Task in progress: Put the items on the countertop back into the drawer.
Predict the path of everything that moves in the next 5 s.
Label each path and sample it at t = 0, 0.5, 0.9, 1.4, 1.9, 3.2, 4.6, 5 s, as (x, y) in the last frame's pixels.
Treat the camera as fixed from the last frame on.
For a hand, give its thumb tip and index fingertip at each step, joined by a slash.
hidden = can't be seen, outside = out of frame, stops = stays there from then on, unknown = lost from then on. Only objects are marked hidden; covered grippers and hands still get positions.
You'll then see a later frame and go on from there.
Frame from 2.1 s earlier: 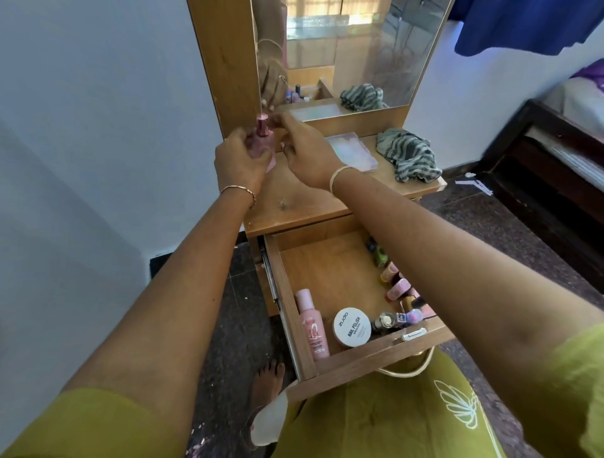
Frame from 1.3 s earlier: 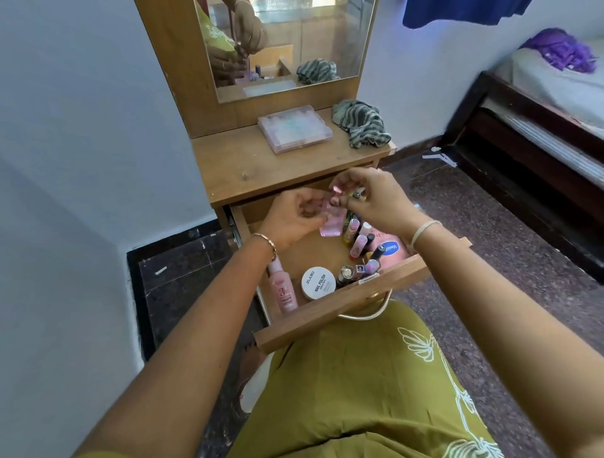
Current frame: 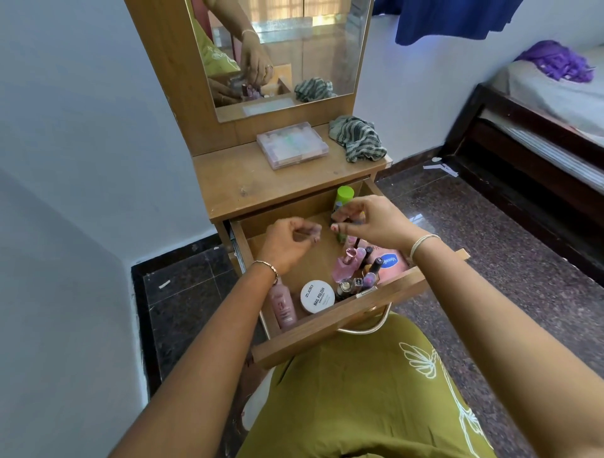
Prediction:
clear flat plastic box: (293, 144) (293, 144) (290, 138) (296, 154) (304, 207) (302, 233) (301, 242) (298, 244)
left hand: (318, 240)/(319, 229) (291, 166)/(269, 153) (286, 174)/(268, 155) (282, 165)/(271, 162) (284, 230)/(268, 216) (295, 259)/(286, 249) (294, 262)/(292, 237) (318, 303)/(326, 265)
right hand: (331, 227)/(333, 220) (323, 159)/(329, 143) (323, 150)/(323, 142) (329, 156)/(332, 157) (335, 212)/(351, 196) (321, 234)/(325, 222) (329, 220)/(324, 218) (344, 255)/(344, 245)

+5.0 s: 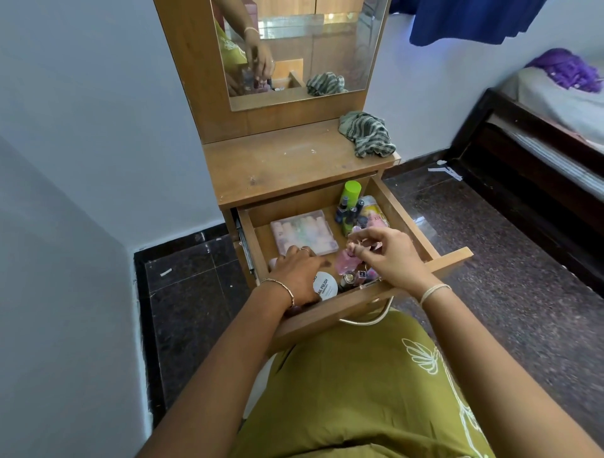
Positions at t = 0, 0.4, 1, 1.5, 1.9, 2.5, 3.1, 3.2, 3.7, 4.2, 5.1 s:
wooden dresser drawer: (332, 260) (332, 260) (332, 260) (332, 260) (332, 260) (332, 260) (332, 260) (332, 260) (332, 260) (337, 264) (326, 234)
left hand: (321, 294)/(330, 258) (320, 296)/(326, 263) (323, 289)/(322, 259) (327, 281)/(328, 278) (335, 281)/(339, 264) (354, 277)/(352, 264) (353, 279)/(353, 265) (352, 278)/(350, 264) (351, 271)/(349, 262) (350, 303)/(346, 294) (325, 263)/(324, 252)
right hand: (349, 248)/(350, 238) (359, 253)/(350, 240) (354, 251)/(345, 234) (401, 250)/(392, 240) (373, 262)/(375, 254) (376, 265)/(378, 254) (386, 264)/(386, 253) (387, 264)/(386, 252) (382, 292)/(386, 277) (384, 292)/(383, 284) (362, 257)/(368, 252)

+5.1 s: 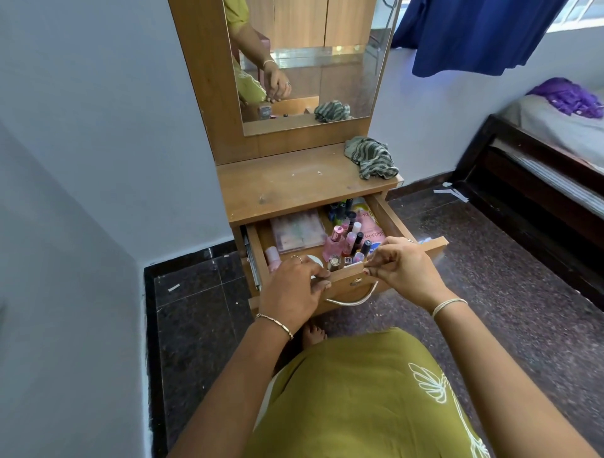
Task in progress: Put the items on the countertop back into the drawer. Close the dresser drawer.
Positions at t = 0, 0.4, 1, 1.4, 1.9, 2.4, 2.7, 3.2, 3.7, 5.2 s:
wooden dresser drawer: (330, 252) (328, 243) (326, 235) (324, 233) (320, 229) (317, 224) stops
left hand: (329, 280)/(329, 269) (319, 257)/(319, 247) (304, 229)/(306, 229) (296, 229)/(301, 228) (286, 230)/(293, 221) (290, 215)/(288, 184) (286, 219)/(285, 178) (284, 219)/(285, 180) (283, 219)/(285, 181) (288, 200)/(268, 175)
right hand: (366, 275)/(371, 270) (355, 253)/(361, 251) (346, 223)/(347, 225) (349, 226)/(345, 226) (346, 212)/(344, 216) (340, 204)/(333, 182) (340, 204)/(330, 183) (339, 204)/(331, 187) (338, 206)/(332, 186) (324, 189)/(322, 163)

